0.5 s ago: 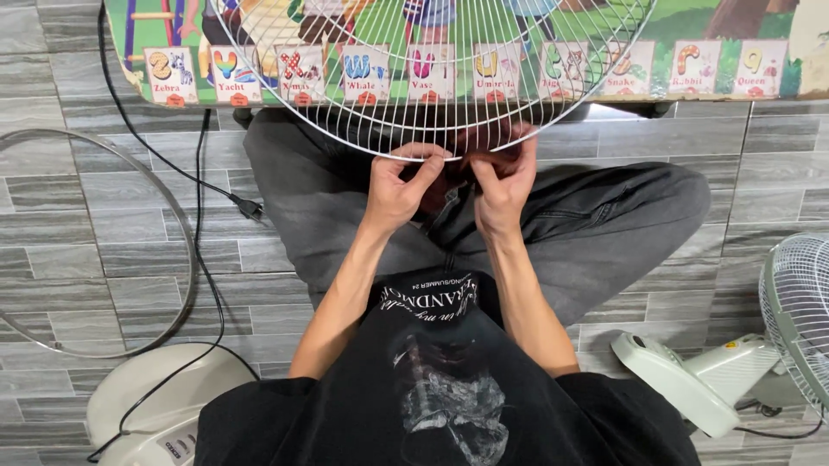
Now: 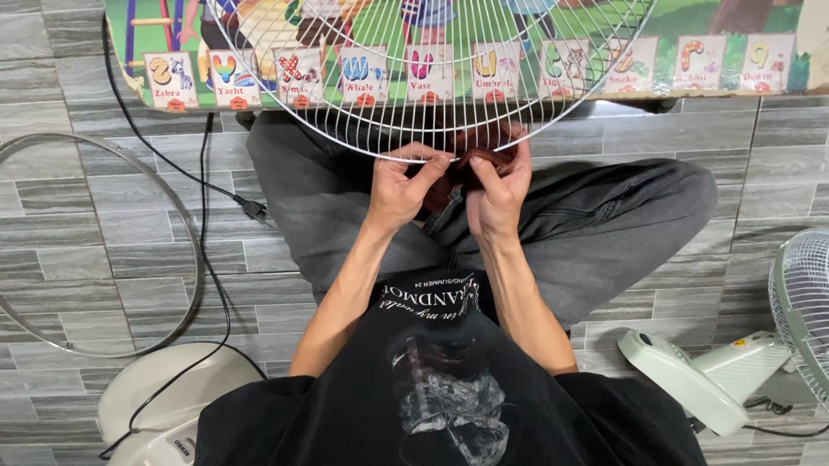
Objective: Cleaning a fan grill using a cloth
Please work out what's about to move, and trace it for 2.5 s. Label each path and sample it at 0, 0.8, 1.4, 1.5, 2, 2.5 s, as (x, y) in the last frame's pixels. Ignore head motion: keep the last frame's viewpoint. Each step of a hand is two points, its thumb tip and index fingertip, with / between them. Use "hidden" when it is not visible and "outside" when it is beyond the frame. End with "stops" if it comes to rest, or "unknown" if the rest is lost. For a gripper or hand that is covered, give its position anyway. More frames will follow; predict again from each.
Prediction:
right hand: (469, 155)/(506, 127) (475, 143)/(512, 113) (481, 129)/(514, 102) (476, 139)/(517, 110) (477, 151)/(516, 118) (479, 138)/(519, 110)

